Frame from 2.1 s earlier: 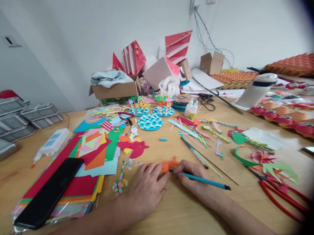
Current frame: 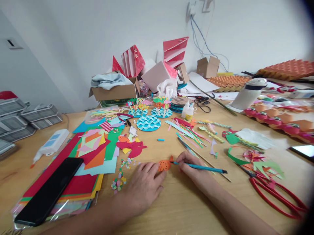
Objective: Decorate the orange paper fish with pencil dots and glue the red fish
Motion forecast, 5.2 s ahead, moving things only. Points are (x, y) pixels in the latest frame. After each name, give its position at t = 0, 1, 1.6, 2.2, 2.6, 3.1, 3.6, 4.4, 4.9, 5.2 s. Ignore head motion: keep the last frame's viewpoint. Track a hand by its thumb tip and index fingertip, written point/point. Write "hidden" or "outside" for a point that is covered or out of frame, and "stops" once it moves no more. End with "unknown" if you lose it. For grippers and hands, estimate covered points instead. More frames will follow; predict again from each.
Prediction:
blue marker pen: (200, 168) (199, 161) (197, 162) (197, 164) (197, 165) (197, 164) (197, 167) (217, 153) (211, 156) (199, 164)
left hand: (162, 186)/(166, 174) (158, 184)/(167, 173) (163, 185)/(168, 172) (168, 187)/(169, 172) (169, 187)/(169, 172) (168, 187)/(169, 172) (167, 186)/(171, 171) (147, 159)/(153, 161) (146, 165)/(156, 168) (149, 168)/(159, 172)
right hand: (181, 165)/(179, 166) (182, 161)/(181, 160) (179, 160)/(179, 161) (178, 161)/(178, 162) (177, 161)/(177, 163) (178, 160)/(177, 163) (178, 164)/(177, 165) (202, 147)/(202, 148) (194, 153)/(194, 154) (179, 164)/(178, 164)

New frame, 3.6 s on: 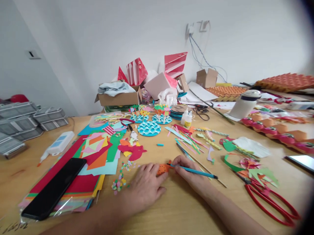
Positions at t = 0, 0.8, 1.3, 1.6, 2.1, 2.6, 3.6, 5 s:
blue marker pen: (193, 171) (211, 158) (206, 160) (194, 168) (189, 173) (186, 174) (187, 175) (185, 179)
left hand: (164, 189)/(168, 175) (146, 162)/(152, 164) (145, 167)/(155, 171) (148, 171)/(157, 175) (150, 174)/(160, 177) (150, 175)/(158, 180) (150, 178)/(160, 179) (151, 179)/(160, 180)
right hand: (176, 167)/(174, 168) (198, 152)/(197, 153) (190, 157)/(190, 158) (176, 167)/(175, 168) (172, 170)/(171, 172) (169, 171)/(169, 172) (171, 173)/(169, 175) (170, 177)/(169, 180)

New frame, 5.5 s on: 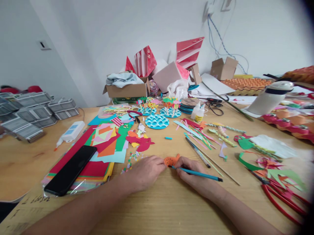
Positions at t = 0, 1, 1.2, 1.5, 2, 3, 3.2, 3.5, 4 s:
blue marker pen: (195, 173) (195, 173) (196, 172) (196, 172) (195, 172) (195, 172) (195, 172) (195, 172) (202, 166)
right hand: (179, 170)/(178, 172) (179, 169)/(178, 172) (180, 169)/(179, 172) (180, 169)/(178, 172) (179, 169)/(178, 172) (179, 169)/(179, 172) (179, 169)/(178, 172) (179, 169)/(178, 172) (183, 162)/(182, 164)

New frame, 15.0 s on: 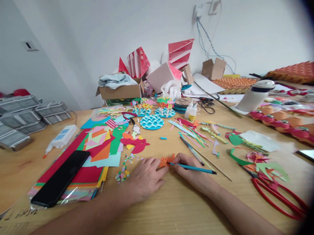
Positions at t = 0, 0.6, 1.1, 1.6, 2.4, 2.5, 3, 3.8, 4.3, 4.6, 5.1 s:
blue marker pen: (192, 168) (192, 167) (190, 168) (190, 168) (191, 168) (190, 168) (191, 168) (196, 164) (198, 163) (198, 163) (195, 161)
right hand: (176, 165)/(174, 167) (175, 165)/(174, 166) (174, 165)/(173, 166) (175, 165)/(173, 166) (174, 165)/(173, 166) (174, 165)/(172, 166) (175, 165)/(173, 167) (178, 161)/(177, 162) (180, 158)/(179, 160) (180, 158)/(178, 158) (179, 159)/(178, 161)

